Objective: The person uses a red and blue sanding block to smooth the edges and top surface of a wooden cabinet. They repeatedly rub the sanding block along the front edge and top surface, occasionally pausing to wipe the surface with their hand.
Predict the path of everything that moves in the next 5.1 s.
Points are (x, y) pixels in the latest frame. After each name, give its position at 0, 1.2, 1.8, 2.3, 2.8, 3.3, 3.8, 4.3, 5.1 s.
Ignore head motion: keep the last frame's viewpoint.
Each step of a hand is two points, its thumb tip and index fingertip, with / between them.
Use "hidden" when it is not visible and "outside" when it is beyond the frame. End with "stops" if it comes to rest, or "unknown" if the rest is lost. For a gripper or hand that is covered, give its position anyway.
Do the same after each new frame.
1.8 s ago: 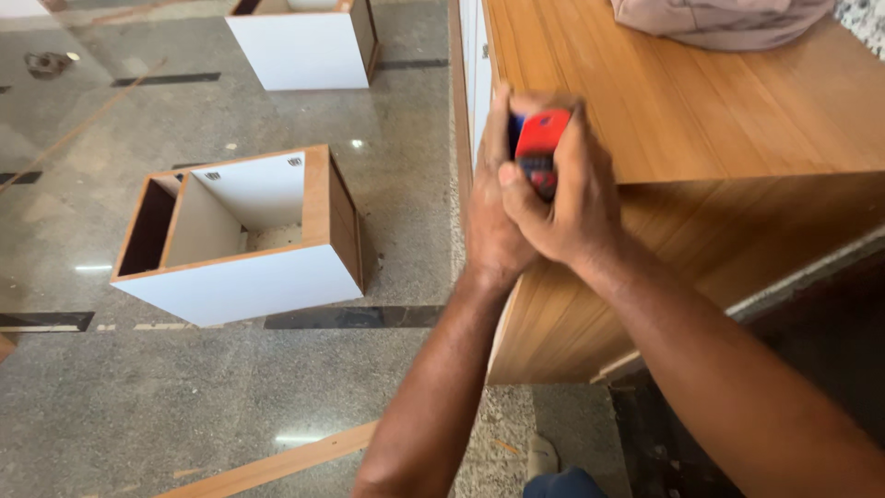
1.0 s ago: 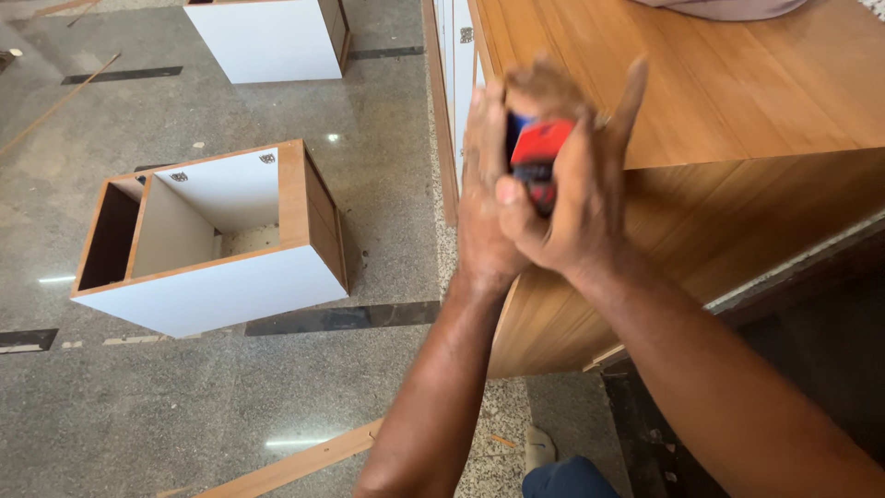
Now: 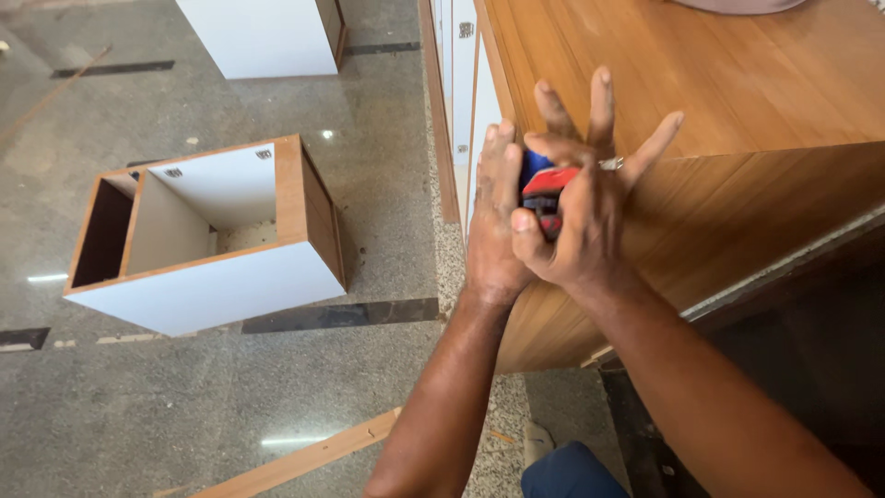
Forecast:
red and blue hand plane (sanding block): (545, 187) (445, 284) (559, 137) (561, 164) (542, 158) (546, 164) (545, 181) (450, 255) (521, 209)
left hand: (570, 187)/(512, 127) (481, 277)/(421, 246) (583, 153)/(513, 103) (581, 166)/(514, 102) (571, 178)/(505, 106) (581, 180)/(512, 110) (594, 189)/(516, 118) (499, 243)/(427, 194) (563, 215)/(488, 152)
right hand: (522, 185)/(532, 118) (545, 195)/(554, 132) (556, 215)/(532, 76) (542, 172)/(511, 87) (535, 177)/(508, 82) (551, 167)/(520, 67) (550, 154)/(490, 86) (618, 173)/(576, 101) (564, 259)/(531, 119)

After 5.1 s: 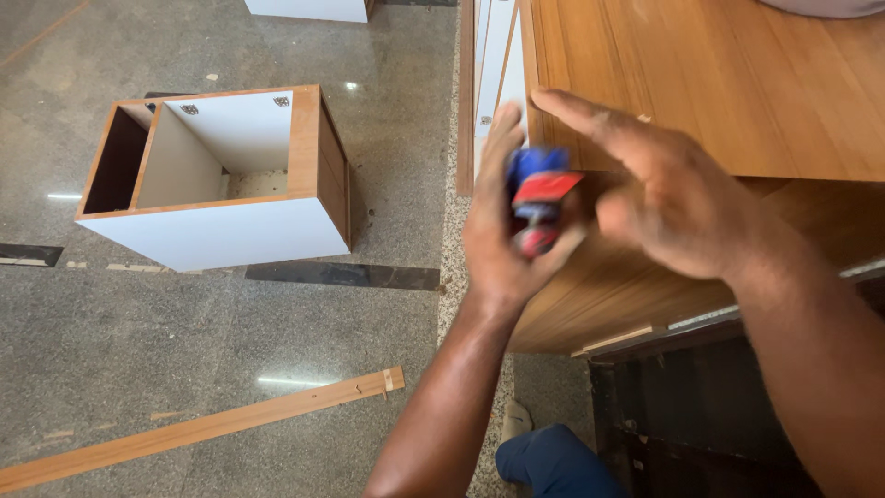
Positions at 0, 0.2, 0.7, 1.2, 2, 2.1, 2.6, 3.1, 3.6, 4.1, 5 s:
red and blue hand plane (sanding block): (539, 196) (599, 142) (585, 140) (591, 118) (574, 154) (554, 177) (474, 258) (598, 148) (581, 155) (482, 226) (593, 167)
left hand: (582, 208)/(515, 132) (623, 155)/(560, 81) (607, 144)/(557, 69) (605, 153)/(550, 76) (583, 164)/(550, 103) (557, 177)/(525, 121) (500, 261)/(445, 205) (620, 168)/(561, 86) (609, 147)/(568, 82) (514, 228)/(462, 171) (614, 186)/(570, 111)
right hand: (578, 255)/(565, 102) (550, 259)/(594, 82) (540, 229)/(574, 86) (519, 216)/(557, 57) (535, 244)/(565, 93) (556, 267)/(584, 109) (552, 197)/(583, 98) (532, 242)/(599, 88) (524, 220)/(572, 90) (564, 250)/(580, 117) (563, 252)/(592, 115)

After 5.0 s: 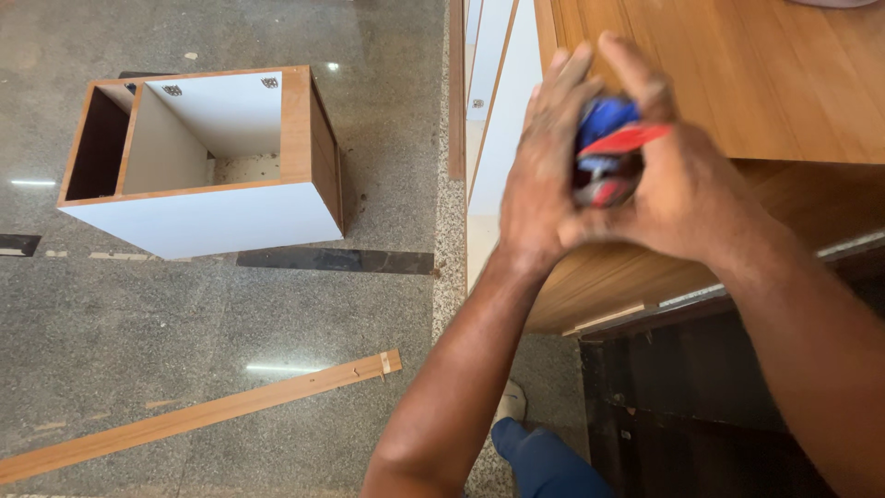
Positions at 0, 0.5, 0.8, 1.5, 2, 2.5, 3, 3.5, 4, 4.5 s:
red and blue hand plane (sanding block): (608, 148) (605, 143) (603, 145) (598, 147) (565, 173) (486, 354) (467, 375) (470, 388) (461, 403) (445, 358)
left hand: (626, 167)/(584, 89) (617, 146)/(593, 87) (617, 150)/(590, 86) (612, 135)/(584, 68) (575, 177)/(552, 119) (501, 364)/(472, 305) (485, 389)/(460, 339) (486, 405)/(466, 358) (479, 413)/(449, 375) (473, 349)/(444, 329)
right hand: (582, 237)/(610, 93) (541, 206)/(599, 86) (544, 211)/(601, 84) (544, 193)/(603, 76) (530, 232)/(568, 101) (543, 181)/(559, 105) (560, 161)/(555, 115) (527, 205)/(585, 161) (506, 166)/(535, 154) (599, 217)/(552, 146)

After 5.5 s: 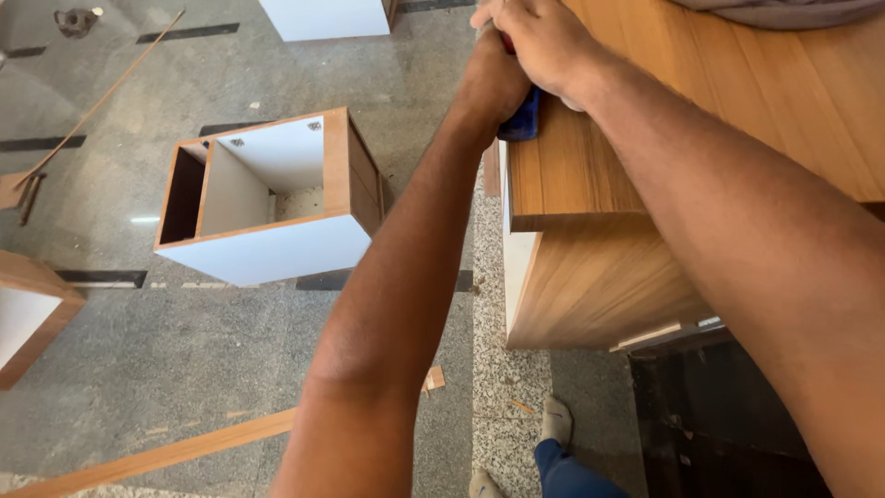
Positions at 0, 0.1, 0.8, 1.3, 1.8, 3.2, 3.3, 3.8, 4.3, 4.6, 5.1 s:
red and blue hand plane (sanding block): (521, 100) (519, 96) (525, 169) (526, 221) (536, 255) (494, 367) (495, 368) (494, 373) (494, 377) (498, 374) (465, 352)
left hand: (541, 45)/(519, 31) (541, 48)/(525, 36) (537, 103)/(526, 95) (531, 137)/(509, 114) (542, 204)/(514, 153) (513, 372)/(474, 313) (515, 375)/(479, 313) (514, 381)/(479, 323) (515, 383)/(480, 325) (518, 380)/(479, 322) (490, 346)/(440, 296)
right hand: (499, 9)/(475, 21) (498, 12)/(478, 26) (497, 73)/(464, 84) (499, 109)/(470, 120) (526, 151)/(495, 149) (501, 230)/(503, 162) (504, 224)/(506, 162) (498, 225)/(503, 168) (497, 221)/(498, 164) (490, 219)/(496, 164) (511, 230)/(523, 134)

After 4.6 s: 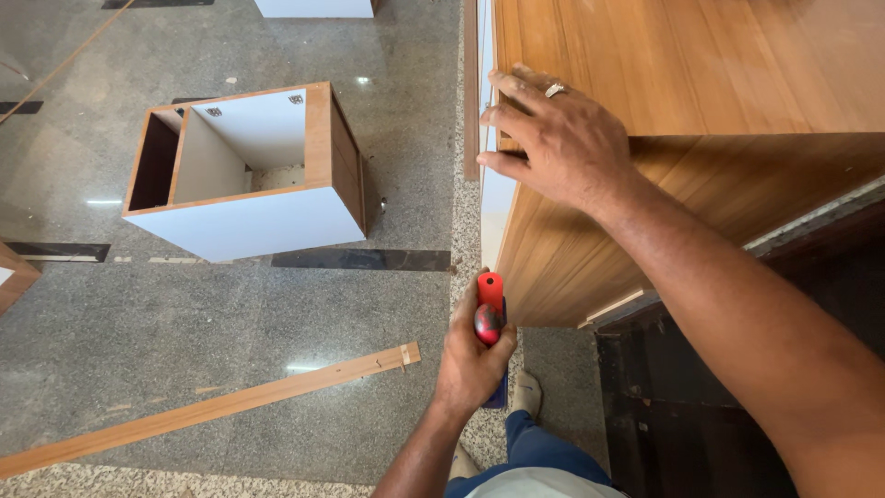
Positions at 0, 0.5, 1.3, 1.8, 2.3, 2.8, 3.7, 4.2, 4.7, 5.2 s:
red and blue hand plane (sanding block): (491, 322) (460, 300) (537, 131) (512, 157) (527, 143) (516, 177) (468, 301) (490, 236) (480, 253) (469, 268)
left hand: (510, 326)/(473, 275) (484, 292)/(436, 247) (557, 132)/(521, 86) (508, 151)/(500, 89) (522, 157)/(517, 90) (530, 173)/(498, 114) (486, 311)/(462, 272) (508, 246)/(478, 207) (500, 256)/(473, 226) (488, 273)/(465, 244)
right hand: (487, 170)/(495, 118) (509, 175)/(522, 84) (497, 182)/(522, 69) (491, 174)/(513, 108) (496, 172)/(519, 104) (489, 196)/(515, 131) (518, 151)/(509, 120) (527, 186)/(518, 117) (518, 181)/(516, 117) (505, 175)/(525, 94)

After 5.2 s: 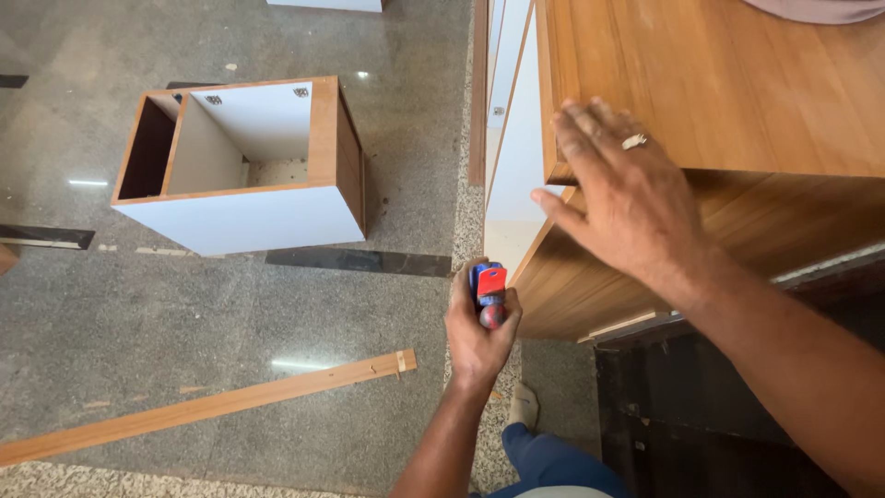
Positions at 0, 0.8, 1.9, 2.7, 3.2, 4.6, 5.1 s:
red and blue hand plane (sanding block): (489, 290) (487, 306) (460, 238) (506, 42) (578, 64) outside (569, 3)
left hand: (509, 298)/(485, 265) (505, 312)/(480, 279) (482, 239)/(445, 209) (487, 33)/(495, 31) (608, 85)/outside outside (572, 36)/(564, 18)
right hand: (540, 199)/(570, 116) (541, 107)/(558, 37) outside (513, 73)/outside (610, 64)/(552, 57) outside outside

